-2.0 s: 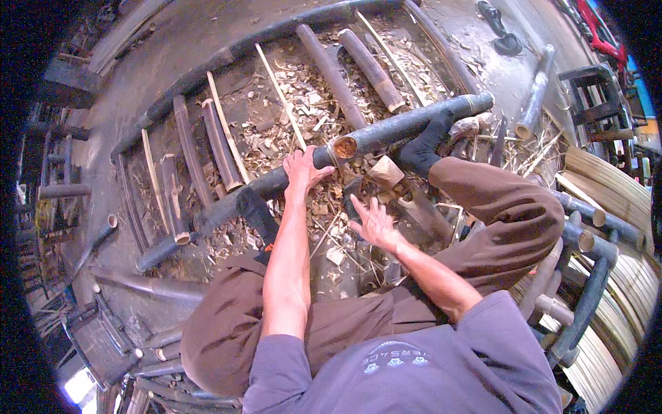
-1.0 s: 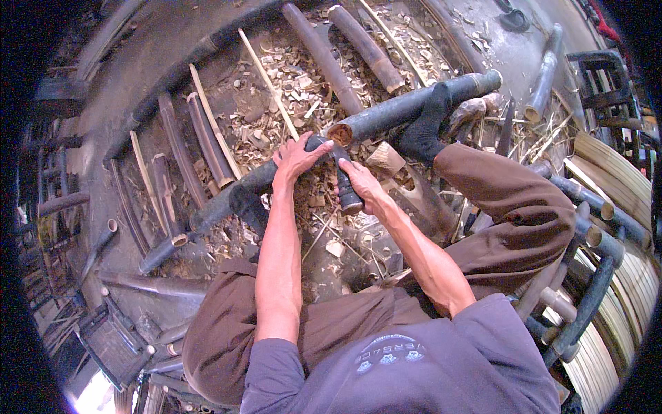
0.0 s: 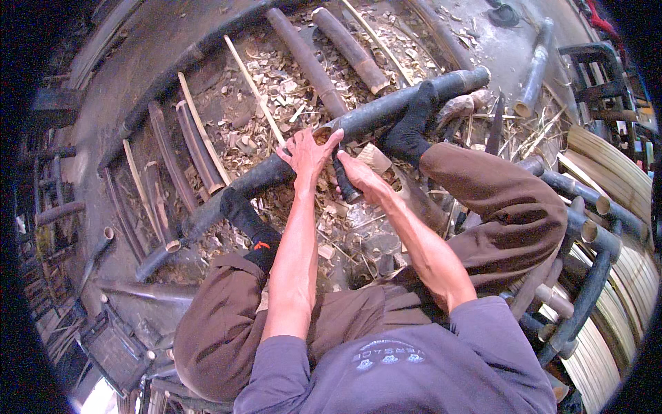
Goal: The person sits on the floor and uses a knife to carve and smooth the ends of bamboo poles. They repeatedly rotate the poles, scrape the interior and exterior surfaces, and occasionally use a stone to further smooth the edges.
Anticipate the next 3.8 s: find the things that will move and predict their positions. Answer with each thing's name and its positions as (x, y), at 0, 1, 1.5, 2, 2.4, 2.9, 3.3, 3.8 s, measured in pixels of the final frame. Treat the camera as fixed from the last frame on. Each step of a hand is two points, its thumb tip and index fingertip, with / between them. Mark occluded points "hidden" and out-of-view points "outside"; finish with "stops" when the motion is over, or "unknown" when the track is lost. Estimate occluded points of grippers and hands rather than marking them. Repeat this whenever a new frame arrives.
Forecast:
curved knife with dark handle: (341, 171) (350, 162) (309, 158) (306, 184) (306, 186) (324, 186) (381, 142) (351, 121)
left hand: (343, 135)/(311, 131) (300, 140)/(289, 131) (302, 141)/(300, 132) (309, 141)/(300, 135) (310, 145)/(300, 135) (328, 150)/(303, 139) (404, 116)/(399, 120) (370, 108)/(370, 107)
right hand: (342, 151)/(331, 170) (339, 138)/(338, 150) (306, 143)/(312, 146) (309, 164)/(308, 171) (307, 166)/(305, 171) (323, 170)/(327, 176) (412, 156)/(403, 138) (389, 118)/(386, 113)

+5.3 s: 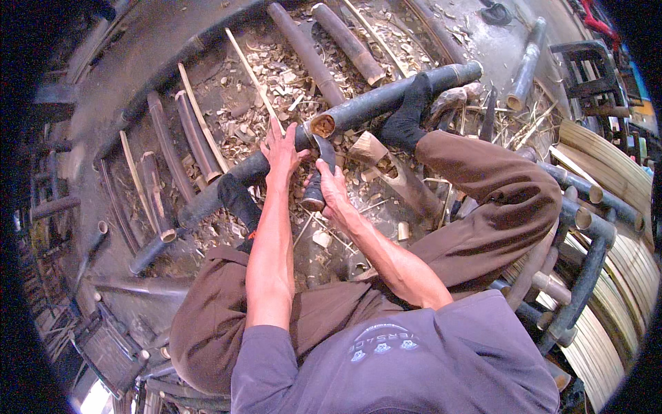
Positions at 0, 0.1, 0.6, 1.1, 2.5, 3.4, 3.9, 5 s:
curved knife with dark handle: (322, 174) (321, 175) (350, 203) stops
left hand: (306, 155)/(294, 125) (306, 155)/(293, 126) (308, 155)/(294, 124) (308, 157)/(297, 125) (313, 156)/(299, 128) (312, 152)/(302, 125) (316, 150)/(304, 125) (294, 167)/(281, 141)
right hand: (319, 160)/(321, 166) (320, 159)/(321, 166) (343, 200)/(346, 197) (326, 139)/(322, 129) (351, 145)/(346, 147) (317, 130)/(322, 127) (333, 149)/(333, 134) (386, 119)/(371, 89)

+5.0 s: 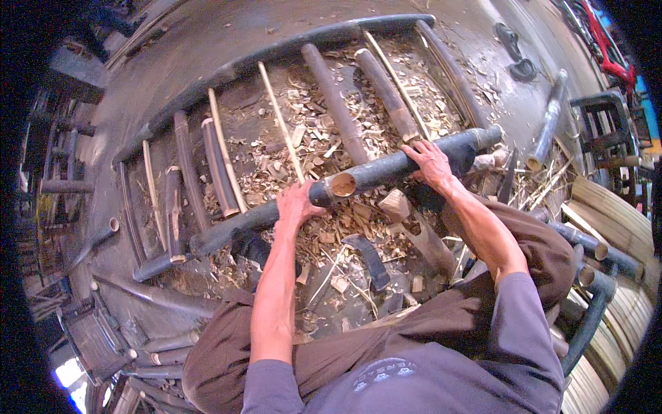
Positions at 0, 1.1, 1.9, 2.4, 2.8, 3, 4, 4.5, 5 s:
short brown bamboo tube: (174, 214) (174, 214) (174, 214) (142, 205) (115, 215) (128, 218) (140, 197) (155, 183) (247, 150)
short dark bamboo tube with pale stripe: (218, 168) (218, 168) (218, 168) (218, 168) (218, 168) (218, 168) (180, 197) (182, 201) (183, 205)
left hand: (323, 212)/(313, 184) (275, 208)/(269, 198) (162, 240)/(149, 239) (176, 241)/(159, 243) (162, 246)/(148, 248) (181, 244)/(164, 247) (167, 218)/(176, 219) (181, 194)/(187, 187) (255, 159)/(248, 159)
right hand: (415, 176)/(405, 146) (375, 199)/(359, 168) (382, 203)/(366, 169) (382, 201)/(365, 170) (380, 200)/(364, 169) (380, 198)/(364, 167) (380, 200)/(365, 167) (381, 200)/(365, 168) (275, 205)/(284, 168)

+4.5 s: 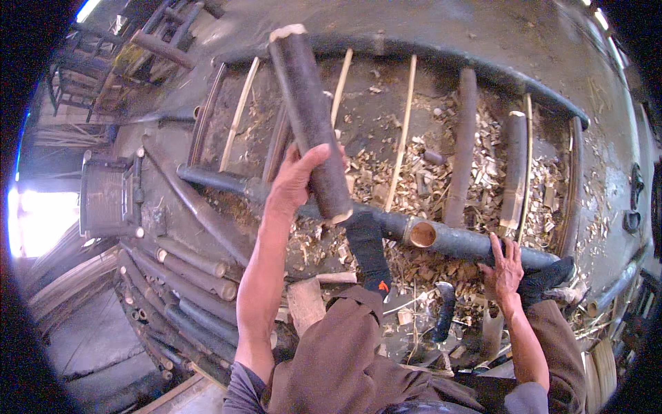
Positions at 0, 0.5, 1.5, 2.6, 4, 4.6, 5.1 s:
short brown bamboo tube: (310, 124) (412, 147) (459, 279) hidden (426, 250) (307, 124) (269, 151)
left hand: (326, 152)/(329, 144) (441, 178)/(419, 163) (448, 294)/(476, 252) (477, 289)/(490, 258) (461, 279)/(455, 249) (360, 157)/(343, 130) (271, 153)/(258, 141)
right hand: (486, 268)/(496, 234) (422, 231)/(446, 196) (510, 276)/(499, 271) (305, 199)/(327, 144) (414, 227)/(410, 209) (501, 109)/(494, 69) (440, 257)/(437, 246)

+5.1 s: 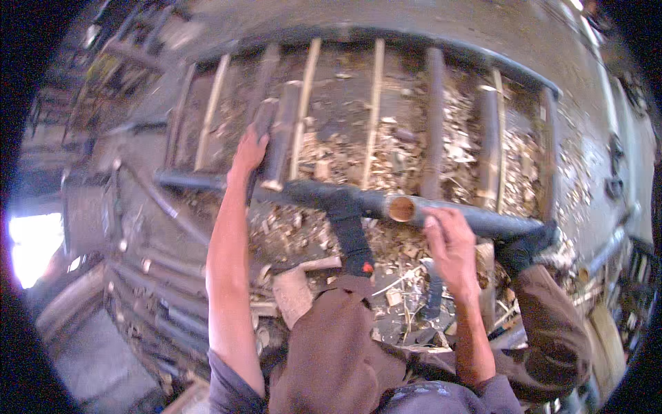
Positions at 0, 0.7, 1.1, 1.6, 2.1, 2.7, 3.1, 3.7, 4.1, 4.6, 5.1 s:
curved knife with dark handle: (432, 290) (432, 290) (432, 290) (432, 290) (432, 290) (432, 290) (432, 290) (432, 290) (434, 274) stops
short brown bamboo tube: (260, 135) (279, 120) (273, 149) stops
short bamboo tube with pale band: (488, 145) (488, 145) (491, 157) (496, 109) (460, 174) (473, 177) (501, 182) (530, 186) (522, 177) stops
left hand: (261, 136)/(248, 125) (295, 152)/(276, 131) (317, 135)/(309, 115) (545, 92)/(530, 103) (471, 143)/(475, 149) (491, 166)/(470, 147) (531, 200)/(520, 172) (542, 227)/(544, 192) (538, 220)/(537, 183) (528, 224)/(528, 191) (531, 222)/(528, 186)
right hand: (432, 221)/(428, 211) (478, 192)/(502, 176) (502, 189)/(489, 187) (505, 232)/(510, 201) (473, 277)/(499, 257) (489, 266)/(498, 255) (490, 265)/(508, 250) (459, 270)/(467, 260) (417, 282)/(438, 263) stops

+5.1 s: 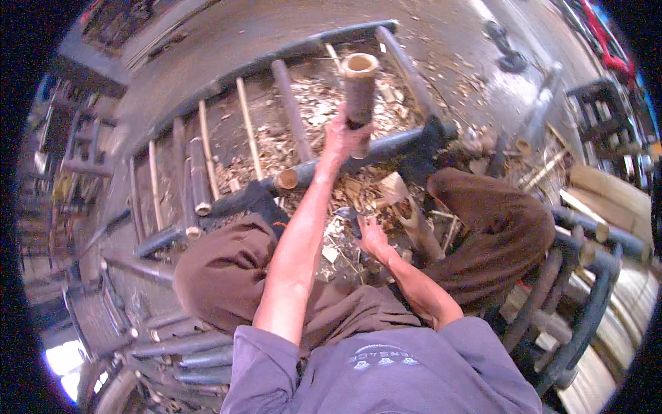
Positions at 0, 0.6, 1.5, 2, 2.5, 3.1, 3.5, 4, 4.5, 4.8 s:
curved knife with dark handle: (354, 223) (386, 231) (401, 223) (430, 180) (417, 191) (410, 194) stops
short bamboo tube with pale band: (359, 103) (391, 92) (374, 96) (355, 100) (336, 84) (352, 102) (354, 101) (340, 99) (346, 100) (353, 108)
left hand: (377, 127)/(359, 106) (396, 123)/(377, 95) (385, 126)/(367, 100) (370, 116)/(358, 99) (361, 103)/(344, 83) (372, 124)/(358, 107) (373, 125)/(357, 107) (357, 87)/(331, 76) (373, 117)/(353, 104) (374, 134)/(362, 120)
right hand: (356, 243)/(361, 215) (371, 222)/(376, 211) (406, 210)/(411, 209) (428, 181)/(431, 178) (412, 193)/(417, 190) (401, 196)/(412, 189) (398, 196)/(404, 188) stops

